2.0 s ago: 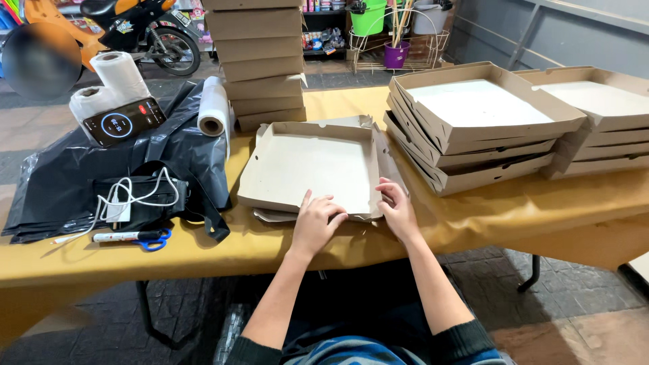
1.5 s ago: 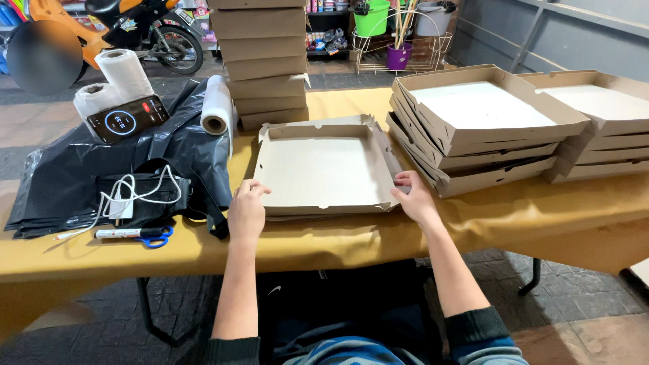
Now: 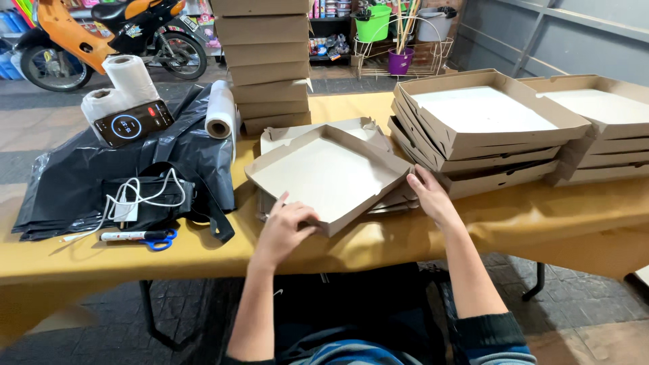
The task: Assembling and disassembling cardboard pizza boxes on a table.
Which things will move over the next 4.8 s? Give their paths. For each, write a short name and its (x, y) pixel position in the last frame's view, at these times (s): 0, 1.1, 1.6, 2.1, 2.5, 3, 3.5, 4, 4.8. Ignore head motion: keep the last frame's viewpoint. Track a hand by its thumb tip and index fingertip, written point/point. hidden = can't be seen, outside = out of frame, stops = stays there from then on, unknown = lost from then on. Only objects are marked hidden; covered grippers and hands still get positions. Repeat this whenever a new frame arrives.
brown cardboard pizza box tray: (328, 176) (326, 167) (336, 168) (335, 171) (333, 172) (334, 175) (334, 174) (332, 170) (314, 166)
left hand: (319, 232)/(319, 222) (350, 214)/(345, 216) (267, 207)/(279, 193) (268, 212)/(282, 214) (266, 201)/(278, 206) (271, 204)/(285, 215) (265, 216)/(280, 213) (273, 212)/(283, 197) (355, 213)/(349, 210)
right hand: (409, 175)/(416, 167) (383, 215)/(376, 187) (413, 198)/(404, 172) (414, 179)/(410, 174) (412, 176)/(406, 172) (409, 178)/(405, 174) (412, 176)/(409, 173) (428, 173)/(418, 167) (394, 188)/(398, 167)

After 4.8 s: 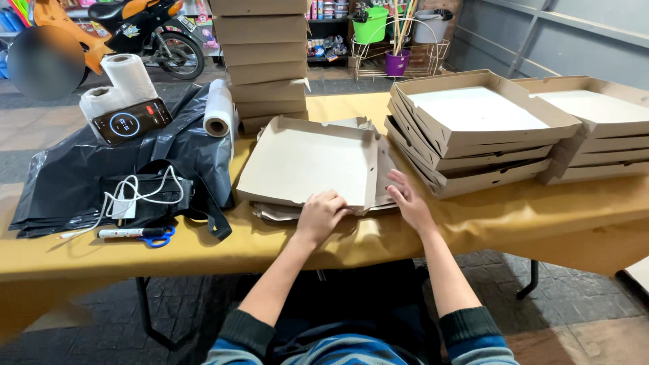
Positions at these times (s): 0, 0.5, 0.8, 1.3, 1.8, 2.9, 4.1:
brown cardboard pizza box tray: (310, 165) (320, 162) (327, 164) (328, 166) (327, 167) (327, 170) (325, 174)
left hand: (351, 212)/(345, 209) (361, 201)/(361, 196) (279, 190)/(290, 187) (268, 203)/(275, 209) (281, 198)/(283, 199) (276, 204)/(278, 192) (280, 212)/(275, 199)
right hand: (390, 187)/(393, 167) (383, 200)/(384, 194) (396, 197)/(395, 190) (401, 191)/(403, 186) (398, 186)/(399, 186) (401, 191)/(398, 186) (394, 201)/(395, 187)

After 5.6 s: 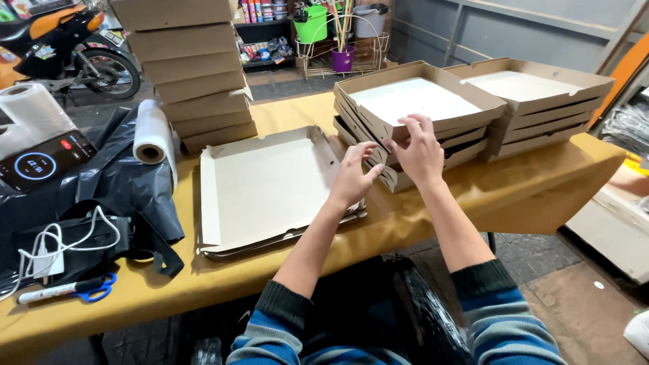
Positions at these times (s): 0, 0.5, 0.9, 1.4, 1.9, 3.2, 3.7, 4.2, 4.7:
brown cardboard pizza box tray: (416, 99) (420, 94) (362, 98) (273, 135) (254, 183) (276, 181) (276, 181) (279, 180) (282, 182)
left hand: (382, 167)/(377, 145) (371, 166)/(365, 145) (328, 171)/(321, 149) (297, 194)/(298, 184) (317, 206)/(315, 208) (222, 223)/(227, 222) (214, 232)/(225, 235) (216, 230)/(233, 230) (221, 227)/(235, 226)
right hand: (387, 140)/(401, 120) (399, 129)/(409, 129) (369, 147)/(381, 144) (317, 189)/(328, 179) (320, 218)/(319, 204) (355, 202)/(354, 195) (342, 201)/(341, 191) (329, 237)/(320, 231) (370, 350)/(356, 354)

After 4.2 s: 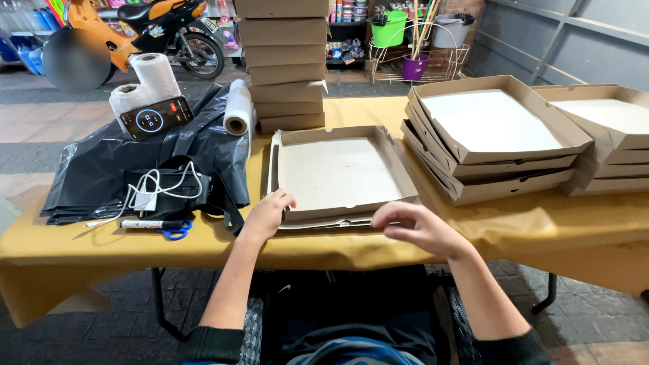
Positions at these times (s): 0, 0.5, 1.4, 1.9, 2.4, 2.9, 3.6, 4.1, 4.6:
brown cardboard pizza box tray: (342, 171) (344, 174) (344, 173) (344, 174) (344, 173) (345, 174) (347, 179) (353, 175) (360, 175)
left hand: (277, 205)/(292, 210) (281, 204)/(294, 206) (283, 202)/(295, 205) (283, 202)/(295, 205) (284, 203)/(296, 205) (284, 203)/(296, 206) (292, 215)/(306, 223) (302, 212)/(304, 207) (282, 210)/(281, 184)
right hand: (386, 232)/(378, 225) (425, 338)/(405, 341) outside unknown

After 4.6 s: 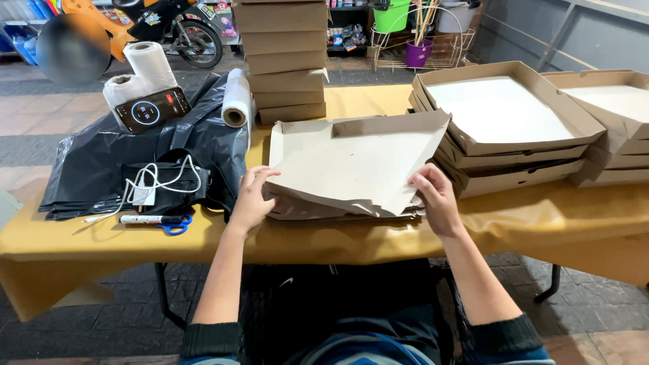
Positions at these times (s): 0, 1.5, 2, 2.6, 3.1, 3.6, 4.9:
brown cardboard pizza box tray: (360, 165) (351, 170) (346, 173) (350, 170) (355, 164) (352, 161) (354, 166)
left hand: (282, 201)/(280, 175) (285, 202)/(288, 210) (294, 215)/(304, 217) (295, 231)/(301, 215) (312, 217)/(316, 207) (349, 228)/(357, 201) (275, 203)/(285, 211)
right hand: (412, 176)/(407, 181) (423, 182)/(427, 159) (425, 182)/(428, 159) (427, 185)/(429, 158) (421, 172)/(464, 146) (393, 177)/(417, 158) (433, 187)/(433, 162)

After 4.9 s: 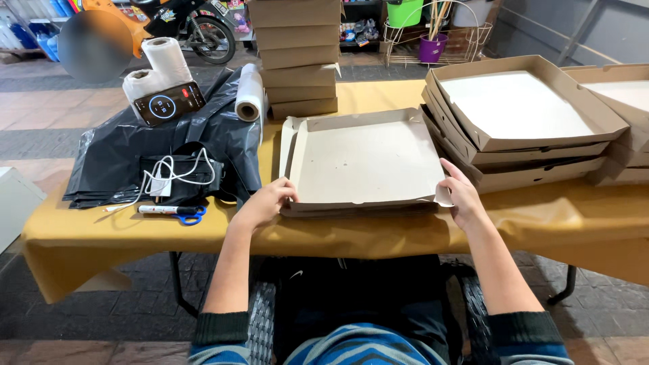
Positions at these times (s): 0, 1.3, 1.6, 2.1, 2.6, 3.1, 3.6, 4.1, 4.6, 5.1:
brown cardboard pizza box tray: (365, 162) (364, 165) (364, 166) (362, 167) (358, 167) (358, 170) (360, 169) (360, 163) (348, 165) (348, 165)
left hand: (285, 197)/(295, 205) (288, 201)/(301, 202) (289, 204)/(299, 204) (288, 201)/(300, 204) (286, 202)/(294, 206) (287, 210)/(298, 214) (292, 211)/(298, 216) (286, 203)/(291, 195) (299, 207)/(297, 191) (308, 210)/(299, 186)
right hand: (444, 184)/(445, 159) (439, 186)/(445, 158) (439, 187)/(444, 158) (436, 187)/(437, 163) (436, 189)/(435, 166) (440, 187)/(438, 170) (439, 187)/(436, 171) (434, 179)/(435, 158) (401, 186)/(411, 168) (406, 191)/(413, 173)

